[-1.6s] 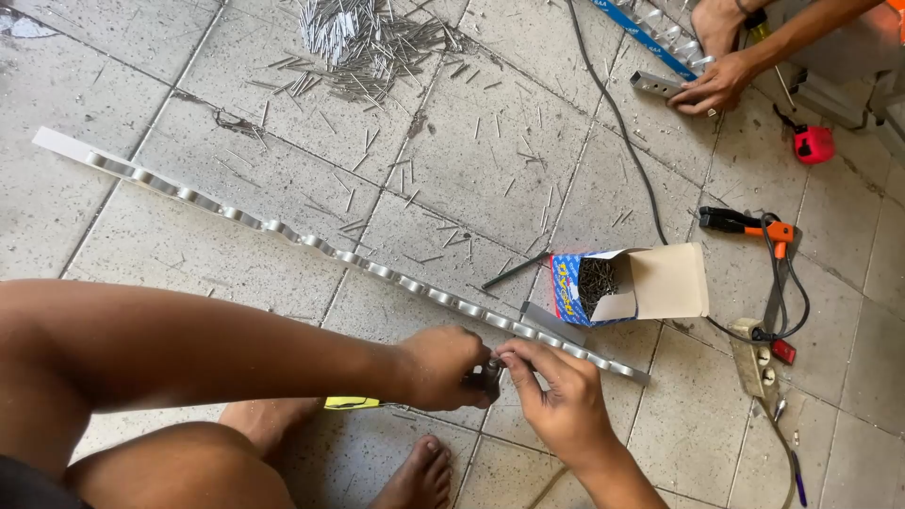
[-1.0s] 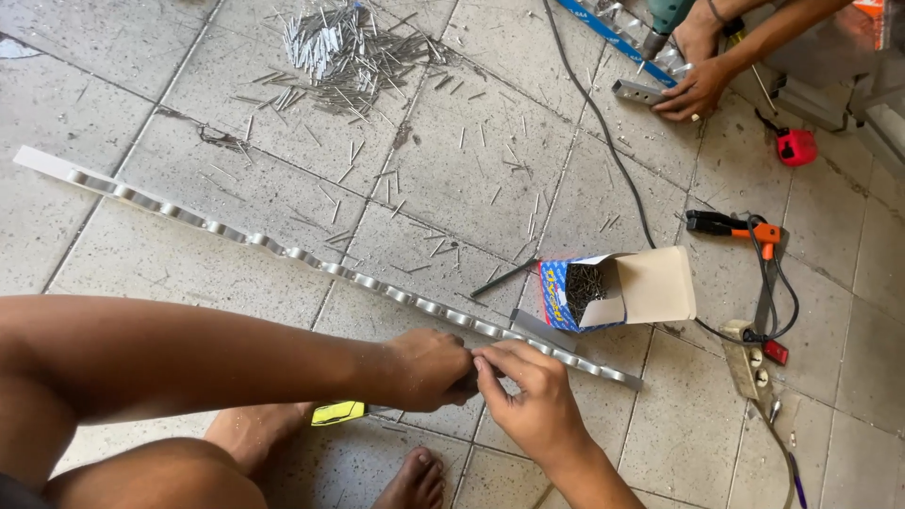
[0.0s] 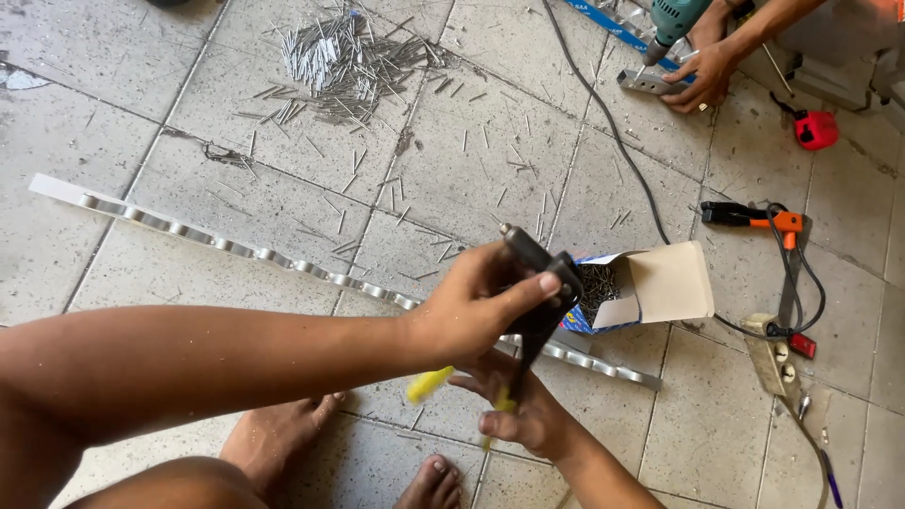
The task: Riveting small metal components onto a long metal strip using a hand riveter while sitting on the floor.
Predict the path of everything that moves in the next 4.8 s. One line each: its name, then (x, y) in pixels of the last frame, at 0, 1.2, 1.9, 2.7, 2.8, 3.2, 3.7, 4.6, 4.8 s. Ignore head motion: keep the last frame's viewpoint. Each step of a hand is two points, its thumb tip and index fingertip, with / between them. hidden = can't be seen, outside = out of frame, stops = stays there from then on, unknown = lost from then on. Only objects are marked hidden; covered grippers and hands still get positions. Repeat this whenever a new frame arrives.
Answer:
black hand riveter with yellow grips: (534, 318) (493, 345) (515, 375) (475, 382) (475, 388) (487, 392) (494, 391) (467, 374) (467, 367)
long silver metal strip with wavy hooks: (346, 281) (346, 281) (346, 281) (347, 292) (356, 295) (381, 304) (390, 313) (386, 308) (375, 306)
small silver blind rivet: (501, 225) (442, 257) (448, 320) (426, 319) (425, 327) hidden hidden hidden hidden
left hand: (554, 281)/(553, 279) (541, 371)/(511, 354) (537, 433)/(558, 410) (382, 318)/(398, 299) (397, 321)/(414, 306) (408, 325)/(421, 304) (416, 333)/(418, 307) (417, 328)/(402, 313) (416, 329)/(410, 316)
right hand: (479, 421)/(457, 347) (418, 422)/(425, 380) (450, 392)/(467, 331) (474, 445)/(471, 418) (470, 448)/(471, 437) (500, 431)/(492, 412) (507, 418)/(484, 417) (476, 391)/(479, 415) (478, 387)/(486, 420)

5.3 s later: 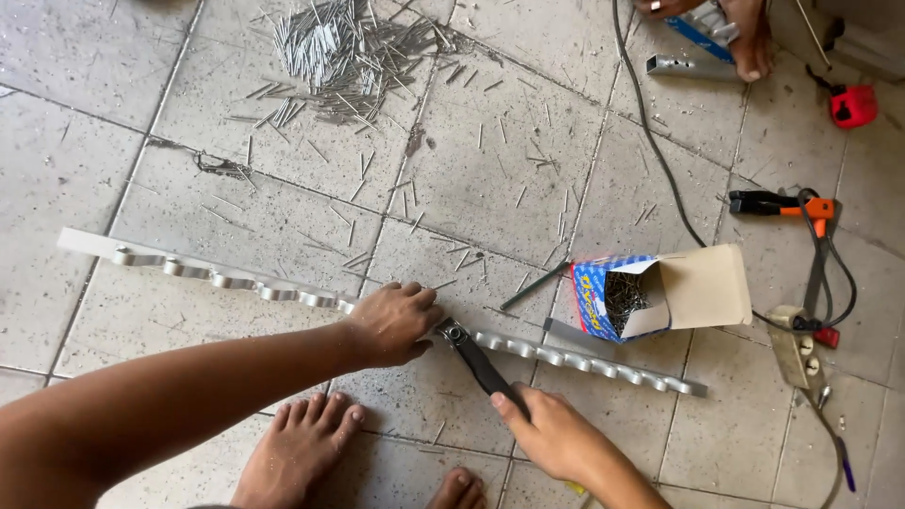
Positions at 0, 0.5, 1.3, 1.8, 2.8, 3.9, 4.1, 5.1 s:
black hand riveter with yellow grips: (485, 373) (492, 385) (498, 395) (492, 390) (497, 391) (531, 392) (572, 419) (447, 460)
long silver metal strip with wavy hooks: (385, 314) (385, 314) (392, 319) (386, 318) (393, 319) (385, 317) (410, 321) (410, 321)
left hand: (434, 347)/(439, 316) (469, 382)/(478, 372) (469, 385)/(475, 381) (469, 380)/(475, 371) (469, 384)/(476, 370) (509, 371)/(507, 371) (566, 395)/(549, 386) (443, 473)/(443, 450)
right hand: (494, 395)/(505, 409) (489, 428)/(499, 406) (514, 449)/(513, 424) (529, 460)/(535, 440) (533, 454)/(548, 446) (567, 465)/(567, 404) (592, 485)/(589, 394) (601, 300)/(603, 275)

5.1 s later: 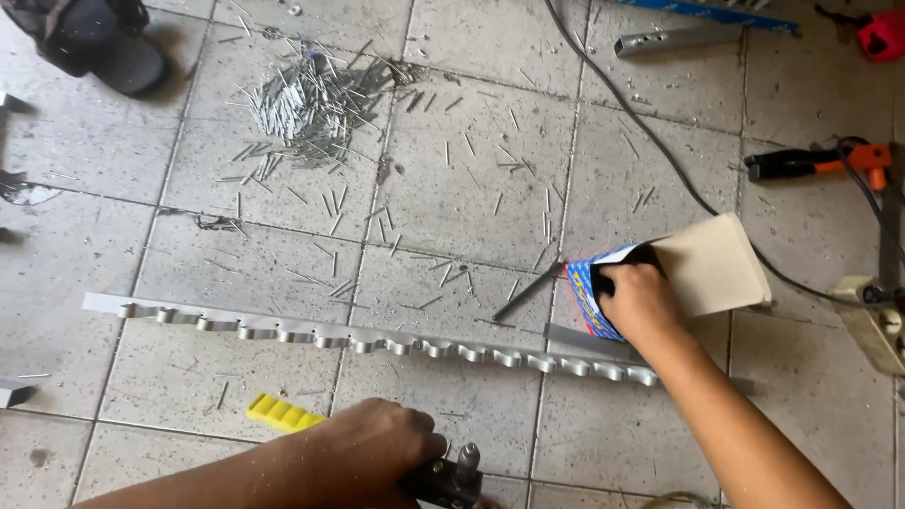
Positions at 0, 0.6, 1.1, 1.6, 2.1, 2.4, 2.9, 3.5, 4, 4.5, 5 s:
black hand riveter with yellow grips: (417, 478) (411, 470) (421, 476) (432, 466) (438, 463) (440, 463) (495, 344) (485, 332) (447, 348) (522, 420) (507, 419)
small silver blind rivet: hidden hidden hidden (464, 456) (457, 445) (466, 431) (451, 300) (385, 240) (323, 208) hidden hidden
left hand: (413, 491)/(414, 467) (412, 473)/(404, 464) (418, 474)/(411, 471) (430, 466)/(430, 464) (436, 469)/(426, 468) (448, 484)/(430, 467) (512, 386)/(478, 356) (441, 384)/(446, 368) (362, 394)/(448, 358) (376, 381)/(399, 328) (423, 355)/(420, 342)
right hand: (603, 298)/(602, 271) (613, 303)/(625, 306) (506, 383)/(503, 351) (471, 449)/(433, 446) (457, 445)/(431, 432) (473, 461)/(435, 415) (454, 412)/(456, 368) (469, 408)/(457, 368) (414, 496)/(412, 359) (537, 494)/(548, 450) (524, 454)/(508, 487)

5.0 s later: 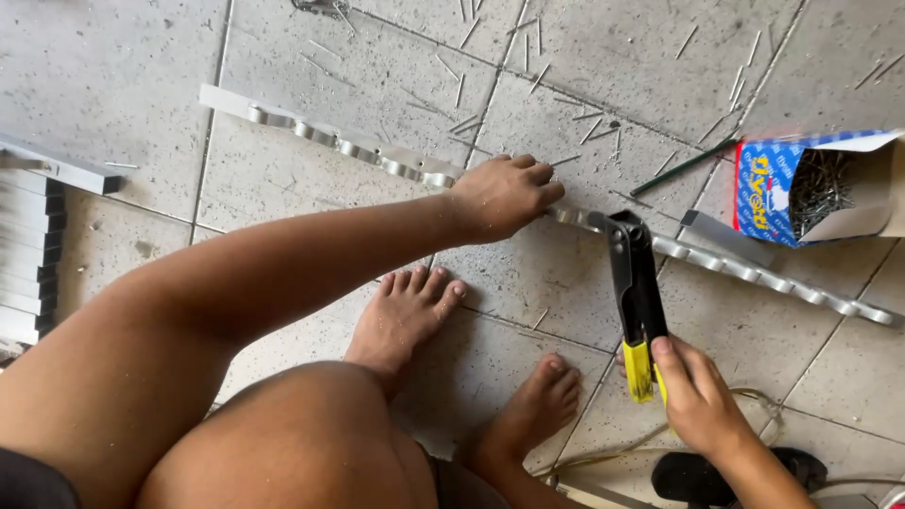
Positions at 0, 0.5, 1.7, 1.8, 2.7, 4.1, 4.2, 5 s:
black hand riveter with yellow grips: (638, 300) (594, 276) (600, 254) (598, 253) (595, 249) (599, 277) (606, 264) (591, 248)
long silver metal strip with wavy hooks: (530, 205) (520, 195) (508, 188) (512, 186) (509, 186) (528, 192) (528, 190) (540, 179)
left hand: (551, 216)/(549, 201) (531, 206)/(525, 186) (532, 203)/(533, 181) (534, 203)/(531, 182) (540, 203)/(532, 187) (583, 258)/(580, 256) (576, 252)/(592, 245) (594, 270)/(589, 253)
right hand: (658, 338)/(620, 361) (618, 313)/(596, 348) (629, 275)/(609, 304) (629, 273)/(614, 299) (622, 282)/(630, 301) (645, 318)/(654, 323) (635, 305)/(650, 288) (633, 287)/(630, 283)

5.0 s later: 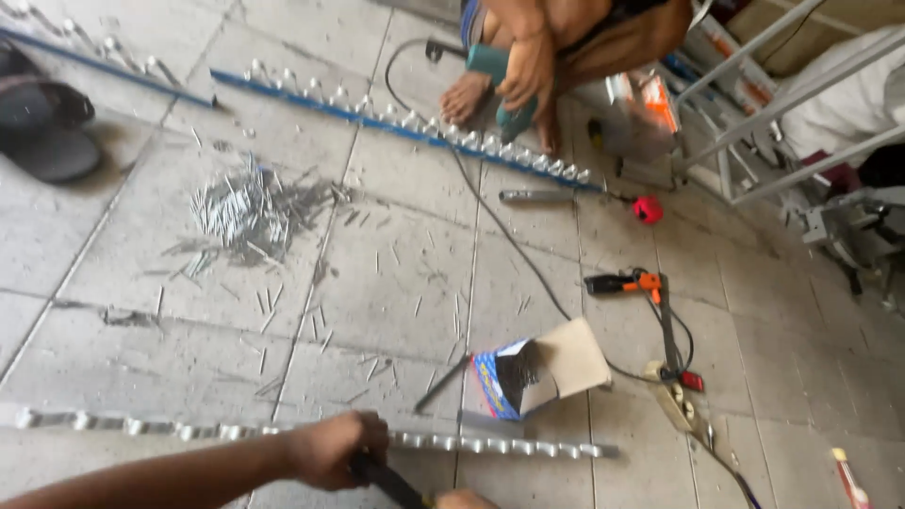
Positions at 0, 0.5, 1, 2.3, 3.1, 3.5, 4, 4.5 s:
black hand riveter with yellow grips: (389, 484) (381, 492) (382, 485) (404, 436) outside outside outside outside
long silver metal strip with wavy hooks: (325, 437) (333, 450) (331, 450) (357, 467) stops
left hand: (380, 504)/(376, 490) (367, 497)/(377, 486) (367, 495)/(380, 482) (437, 431)/(418, 439) outside outside stops
right hand: outside/(441, 507) outside outside outside/(465, 483) (536, 399)/(524, 397) (543, 444)/(536, 428) outside/(459, 498) outside/(459, 493)

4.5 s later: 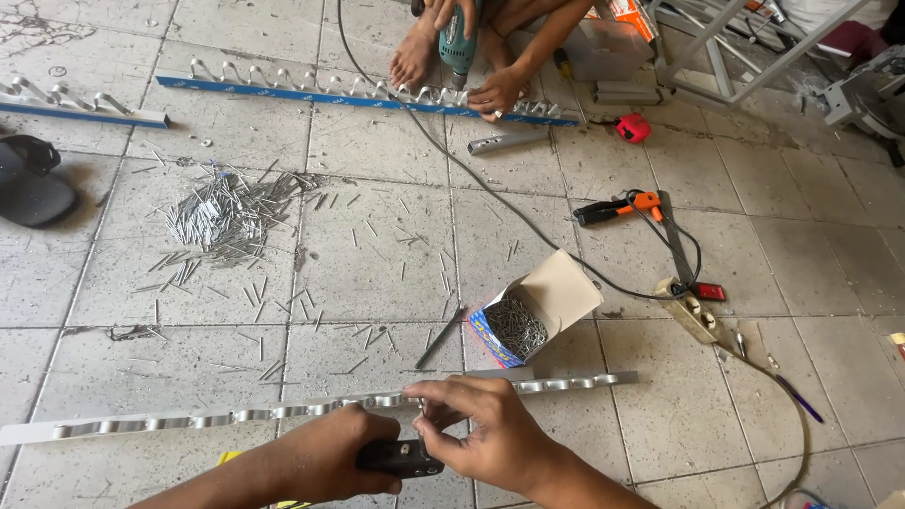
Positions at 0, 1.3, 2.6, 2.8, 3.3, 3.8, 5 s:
black hand riveter with yellow grips: (379, 458) (438, 372) (422, 443) (400, 447) stops
small silver blind rivet: (421, 406) (420, 346) hidden hidden hidden hidden hidden
left hand: (395, 491)/(375, 466) (441, 399)/(416, 381) (345, 419)/(345, 412) (329, 417)/(338, 408) (325, 412)/(345, 393) (355, 450)/(371, 409) (369, 433)/(365, 432)
right hand: (415, 421)/(405, 395) (416, 403)/(406, 410) (441, 474)/(445, 492) (420, 472)/(432, 505) (410, 465)/(423, 477) (403, 457)/(442, 452) (447, 484)/(461, 474)

